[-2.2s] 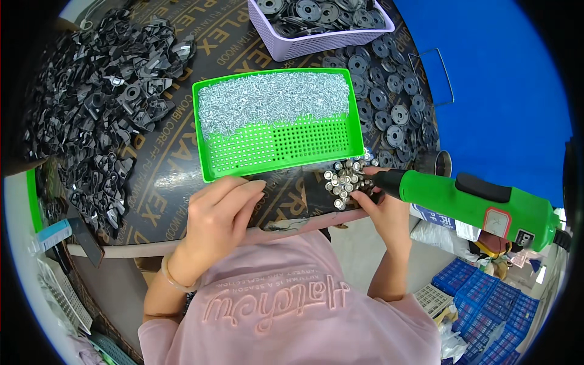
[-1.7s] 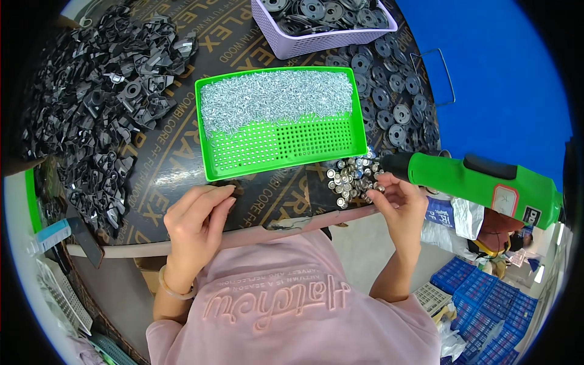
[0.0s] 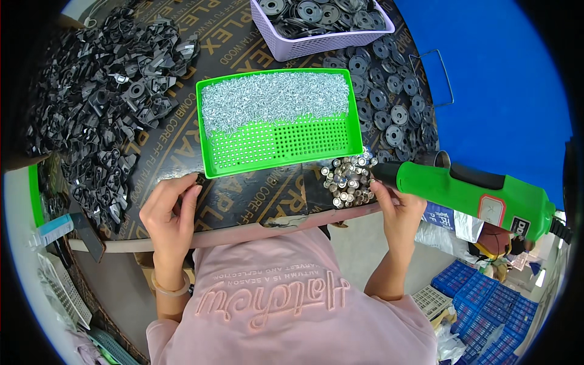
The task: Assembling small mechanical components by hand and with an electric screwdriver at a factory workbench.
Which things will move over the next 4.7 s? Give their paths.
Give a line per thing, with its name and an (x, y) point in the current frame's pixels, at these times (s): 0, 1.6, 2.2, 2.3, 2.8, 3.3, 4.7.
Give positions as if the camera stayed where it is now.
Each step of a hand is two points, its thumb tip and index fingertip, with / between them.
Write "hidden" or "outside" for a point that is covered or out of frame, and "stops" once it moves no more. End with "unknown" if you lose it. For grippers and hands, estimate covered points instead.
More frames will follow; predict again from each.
black bracket with round disc: (137, 91) (137, 91) (151, 131) (111, 133) hidden hidden hidden
black plastic bracket: hidden hidden hidden hidden hidden (98, 169) (275, 205)
left hand: (194, 186)/(192, 178) (161, 164)/(152, 133) (158, 138)/(140, 126) (114, 142)/(99, 134) (70, 164)/(62, 160) (100, 173)/(88, 152) (271, 230)/(273, 183)
right hand: (373, 186)/(380, 178) (381, 193)/(402, 173) (370, 209)/(377, 189) (371, 211)/(377, 188) (370, 210)/(375, 186) (337, 196)/(343, 186) (348, 195)/(353, 188)

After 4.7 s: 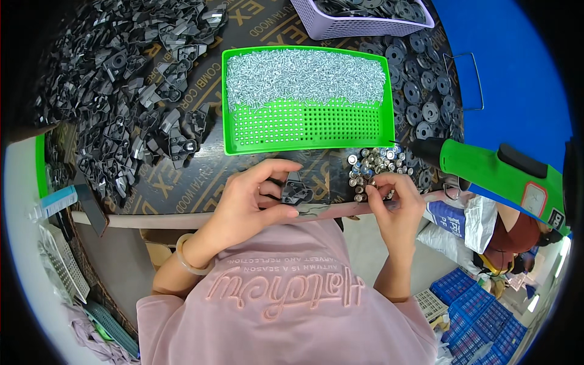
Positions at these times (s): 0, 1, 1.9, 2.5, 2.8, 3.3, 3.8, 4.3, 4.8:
black plastic bracket: (296, 191) (303, 193) (303, 193) (301, 192) (306, 192) (302, 185) (300, 188) (293, 186) (249, 195)
small silver metal bushing: (372, 185) (309, 199) (305, 197) (303, 196) (307, 196) (309, 196) (306, 201) (302, 198) (267, 195)
round black plastic disc: hidden hidden hidden (415, 160) (397, 188) (308, 196) (304, 201) (300, 198) (253, 205)
left hand: (288, 216)/(296, 167) (303, 217)/(308, 173) (301, 216)/(302, 170) (299, 216)/(300, 168) (300, 219)/(303, 169) (300, 222)/(303, 166) (300, 226)/(304, 173) (298, 221)/(299, 172) (252, 203)/(250, 179)
right hand: (372, 188)/(378, 181) (314, 200)/(325, 198) (413, 171)/(421, 156) (425, 168)/(426, 162) (406, 200)/(409, 193) (321, 210)/(318, 207) (320, 212)/(322, 215) (318, 212)/(316, 214) (265, 203)/(270, 189)

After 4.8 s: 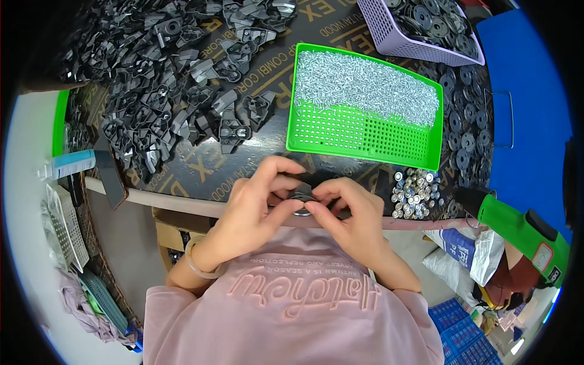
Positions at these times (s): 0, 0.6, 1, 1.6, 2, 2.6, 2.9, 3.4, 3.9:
black plastic bracket: (302, 193) (275, 175) stops
small silver metal bushing: (317, 197) (273, 185) stops
round black plastic disc: (302, 204) (273, 184) stops
black plastic bracket: (234, 133) (226, 127) (216, 129) (343, 203) (363, 203) (371, 203) (369, 207) stops
small silver metal bushing: hidden hidden hidden (401, 202) (365, 209) (369, 207) (366, 211) stops
left hand: (296, 202)/(299, 177) (232, 126)/(214, 115) (232, 129)/(215, 122) (346, 210)/(350, 181) (353, 222)/(373, 183) (356, 225)/(373, 176) (352, 228)/(368, 180) (350, 230)/(366, 183) (349, 234)/(363, 180)
right hand: (310, 204)/(317, 191) (317, 188)/(320, 175) (391, 205)/(401, 197) (401, 208)/(409, 203) (364, 213)/(375, 205) (390, 207)/(403, 200) (460, 170)/(471, 152) (433, 214)/(456, 199) (449, 219)/(409, 190)

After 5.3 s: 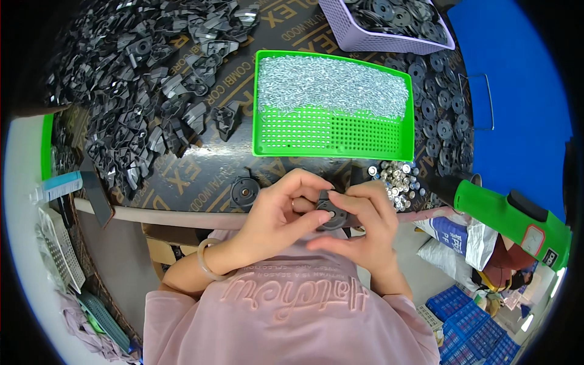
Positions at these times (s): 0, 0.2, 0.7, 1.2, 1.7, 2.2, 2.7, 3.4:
black plastic bracket: (326, 203) (309, 202) (286, 190) (290, 192) hidden hidden hidden hidden
small silver metal bushing: (330, 214) (317, 210) (287, 199) hidden hidden hidden hidden hidden
round black plastic disc: (332, 214) (308, 218) (289, 198) (295, 187) hidden hidden hidden hidden
black plastic bracket: (225, 119) (225, 119) (229, 121) (268, 155) (310, 204) (324, 206) (327, 201) (317, 196)
small silver metal bushing: hidden hidden hidden hidden (376, 207) (329, 210) (330, 202) (320, 197)
left hand: (324, 217)/(328, 184) (297, 212)/(307, 184) (225, 135)/(232, 102) (283, 187)/(286, 161) (319, 222)/(322, 184) (332, 224)/(341, 174) (323, 223)/(339, 179) (318, 224)/(323, 173)
right hand: (313, 238)/(335, 198) (314, 216)/(317, 195) (301, 200)/(308, 186) (373, 180)/(380, 172) (377, 201)/(380, 198) (329, 210)/(343, 204) (399, 183)/(406, 179) (439, 153)/(445, 146)

